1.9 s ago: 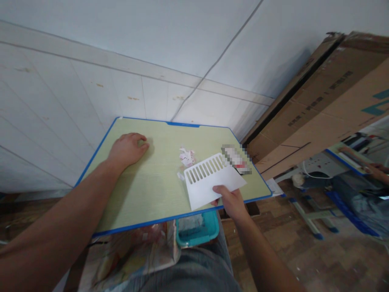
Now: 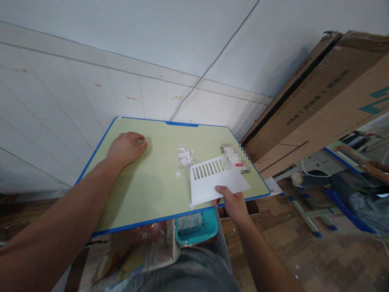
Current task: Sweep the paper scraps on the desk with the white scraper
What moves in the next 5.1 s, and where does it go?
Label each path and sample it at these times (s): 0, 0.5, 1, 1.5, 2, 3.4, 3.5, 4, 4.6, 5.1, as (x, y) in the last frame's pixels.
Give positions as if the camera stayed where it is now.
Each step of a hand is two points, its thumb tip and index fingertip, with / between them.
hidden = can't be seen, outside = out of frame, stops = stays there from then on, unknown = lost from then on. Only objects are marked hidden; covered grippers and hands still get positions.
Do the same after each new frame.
white slotted scraper: (216, 179) (214, 180) (218, 177) (207, 165) (204, 168) (208, 170) (208, 171) (209, 172) (207, 176) (206, 176)
small white paper scrap: (178, 174) (178, 174) (178, 174) (178, 174) (175, 177) (180, 190) (181, 193) (185, 199) (188, 206) (188, 207)
right hand: (212, 184)/(216, 196) (212, 186)/(216, 199) (212, 182)/(216, 195) (197, 169)/(197, 178) (194, 176)/(196, 188) (203, 178)/(203, 189) (202, 180)/(204, 190) (206, 181)/(209, 191) stops

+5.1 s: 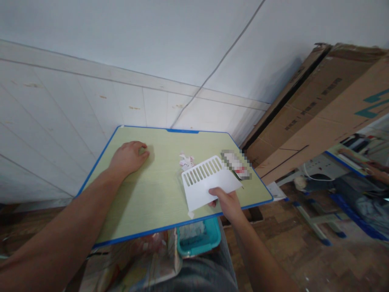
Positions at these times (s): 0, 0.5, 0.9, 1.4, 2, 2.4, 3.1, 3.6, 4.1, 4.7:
white slotted scraper: (208, 183) (208, 184) (209, 184) (215, 179) (215, 165) (206, 163) (207, 163) (214, 168) (208, 173) (208, 177)
small white paper scrap: (191, 215) (202, 236) hidden hidden hidden hidden hidden hidden hidden hidden
small pinkish paper scrap: hidden hidden hidden hidden hidden hidden hidden (183, 190) (184, 196) (189, 205)
right hand: (209, 190)/(213, 197) (210, 191)/(213, 196) (211, 190)/(214, 195) (213, 184)/(216, 190) (207, 170)/(209, 177) (200, 170)/(200, 177) (200, 169)/(202, 174) (210, 174)/(212, 179) (204, 180)/(207, 188) (206, 184)/(211, 193)

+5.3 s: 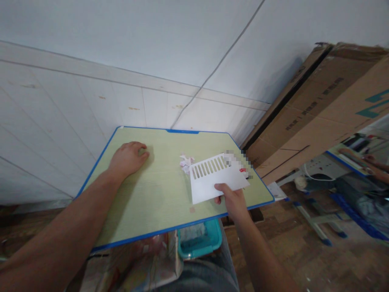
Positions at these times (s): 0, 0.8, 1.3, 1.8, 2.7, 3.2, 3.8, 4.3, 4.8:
white slotted scraper: (217, 178) (226, 215) (226, 220) (217, 221) (219, 201) (209, 160) (202, 152) (200, 154) (200, 158)
small pinkish paper scrap: (192, 209) (192, 209) (190, 222) (179, 227) hidden hidden hidden hidden hidden
left hand: (147, 152)/(145, 148) (148, 151)/(146, 148) (148, 151)/(146, 149) (148, 151)/(146, 148) (148, 151)/(147, 149) (148, 152)/(147, 147) (145, 149)/(144, 148) (151, 144)/(149, 142) (151, 145)/(151, 143)
right hand: (214, 183)/(218, 191) (217, 222)/(205, 236) (216, 226)/(204, 244) (208, 227)/(198, 245) (213, 204)/(204, 216) (201, 167)/(201, 173) (199, 162)/(199, 166) (196, 164)/(197, 169) (194, 167)/(196, 173)

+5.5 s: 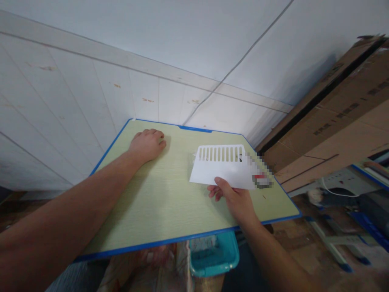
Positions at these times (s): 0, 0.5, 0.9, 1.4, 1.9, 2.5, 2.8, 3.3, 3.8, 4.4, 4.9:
white slotted scraper: (222, 167) (223, 168) (221, 166) (218, 169) (219, 178) (215, 181) (217, 184) (215, 185) (209, 194) (206, 198) (205, 199)
left hand: (163, 141)/(162, 138) (162, 142)/(160, 139) (163, 143)/(158, 146) (162, 143)/(158, 146) (163, 144)/(158, 146) (162, 142)/(161, 138) stops
right hand: (212, 177)/(211, 188) (214, 178)/(211, 190) (212, 176)/(210, 186) (209, 181)/(210, 191) (212, 190)/(213, 205) (208, 195)/(209, 211) (210, 199)/(209, 217) (209, 200)/(210, 216) (202, 209)/(207, 223) (202, 212)/(205, 223) (200, 216)/(203, 214)

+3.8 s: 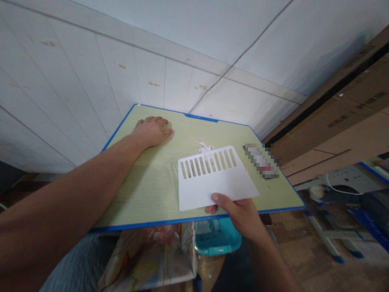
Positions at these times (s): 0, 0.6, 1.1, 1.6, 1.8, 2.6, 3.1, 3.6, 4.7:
white slotted scraper: (215, 179) (212, 183) (210, 184) (253, 159) (250, 155) (230, 132) (209, 133) (243, 147) (236, 165)
right hand: (208, 193)/(211, 206) (207, 196)/(209, 207) (206, 199)/(208, 199) (246, 165)/(247, 169) (239, 161)/(240, 166) (220, 139)/(220, 141) (205, 140)/(206, 141) (235, 154)/(233, 161) (226, 174)/(222, 188)

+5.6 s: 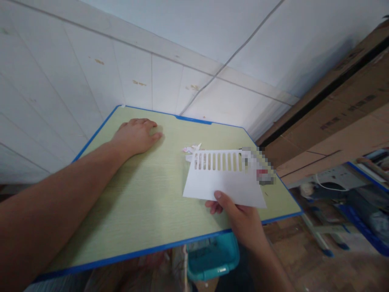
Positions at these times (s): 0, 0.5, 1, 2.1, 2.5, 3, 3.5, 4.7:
white slotted scraper: (223, 177) (225, 176) (222, 178) (220, 187) (217, 190) (214, 190) (210, 192) (240, 176)
left hand: (161, 133)/(155, 127) (153, 138)/(147, 131) stops
right hand: (214, 191)/(210, 206) (215, 190)/(213, 204) (213, 194)/(213, 211) (212, 204)/(216, 225) (208, 211)/(213, 231) (205, 211)/(210, 231) (202, 213)/(208, 231) (228, 187)/(225, 202)

